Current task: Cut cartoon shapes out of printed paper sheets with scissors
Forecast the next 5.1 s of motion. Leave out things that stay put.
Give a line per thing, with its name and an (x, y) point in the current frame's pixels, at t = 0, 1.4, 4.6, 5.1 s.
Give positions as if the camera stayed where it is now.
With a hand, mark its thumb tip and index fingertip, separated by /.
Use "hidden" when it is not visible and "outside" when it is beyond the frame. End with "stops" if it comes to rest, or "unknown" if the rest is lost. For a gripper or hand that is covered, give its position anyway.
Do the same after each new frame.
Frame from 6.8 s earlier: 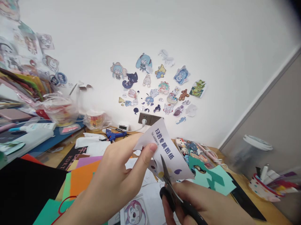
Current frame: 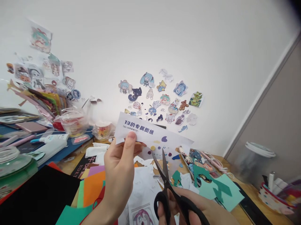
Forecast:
black-handled scissors: (168, 186) hidden (164, 171) (165, 177)
printed paper sheet with purple title: (153, 142) (138, 149) (141, 138) (150, 158)
left hand: (134, 133)/(135, 138) (142, 133)/(140, 138) (125, 127)/(127, 129) (141, 136)/(144, 142)

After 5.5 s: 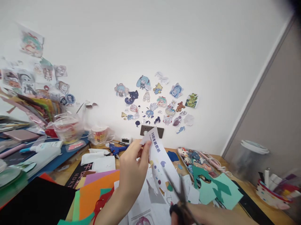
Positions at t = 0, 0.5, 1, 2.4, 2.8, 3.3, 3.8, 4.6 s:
black-handled scissors: (166, 186) (167, 193) (169, 190) (172, 191) (175, 192) (175, 187) (174, 187) (174, 185)
printed paper sheet with purple title: (161, 162) (158, 154) (164, 157) (175, 151) (180, 153) (188, 158) (188, 157) (188, 163)
left hand: (148, 145)/(149, 150) (146, 144)/(146, 152) (154, 146)/(153, 154) (159, 158)/(162, 163) (159, 158)/(163, 163) (163, 166)/(165, 175) (163, 165)/(165, 175) (162, 169)/(161, 179)

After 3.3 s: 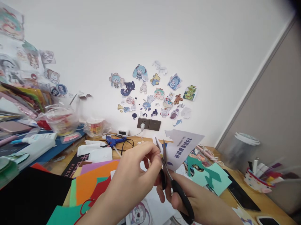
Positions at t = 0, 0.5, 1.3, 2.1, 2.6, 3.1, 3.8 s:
printed paper sheet with purple title: (182, 148) (182, 146) (182, 152) (191, 159) (194, 168) (194, 168) (194, 172)
left hand: (157, 156)/(159, 164) (156, 155)/(159, 163) (155, 158)/(154, 167) (158, 154)/(160, 163) (159, 159)/(161, 169) (161, 159)/(162, 170) (157, 160)/(157, 170)
right hand: (164, 200)/(160, 191) (169, 195)/(160, 193) (165, 196)/(166, 192) (161, 192)/(164, 189) (163, 203)/(163, 189) unknown

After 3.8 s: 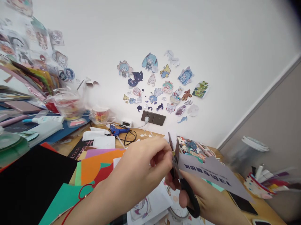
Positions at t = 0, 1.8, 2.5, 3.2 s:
printed paper sheet with purple title: (207, 171) (201, 178) (198, 176) (193, 175)
left hand: (165, 154)/(165, 163) (168, 153)/(167, 163) (172, 155)/(169, 163) (170, 152)/(169, 164)

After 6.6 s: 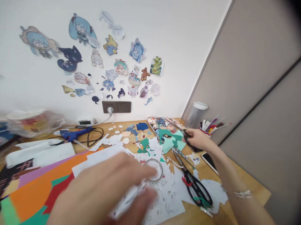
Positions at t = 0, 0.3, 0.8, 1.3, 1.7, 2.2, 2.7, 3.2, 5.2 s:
black-handled scissors: (185, 134) (193, 148) (193, 147) (148, 160) (140, 188) (150, 171) (149, 171) (156, 165) (146, 175)
printed paper sheet with purple title: (122, 214) (122, 214) (122, 214) (122, 214) (122, 208) (127, 194) (129, 167) (130, 170) (121, 178)
right hand: (182, 139)/(185, 140) (193, 150)/(195, 151) (194, 149)/(197, 151) (139, 167)/(145, 164) (135, 200)/(137, 188) (138, 182)/(147, 170) (137, 182)/(146, 168) (142, 171)/(152, 162) (138, 182)/(137, 174)

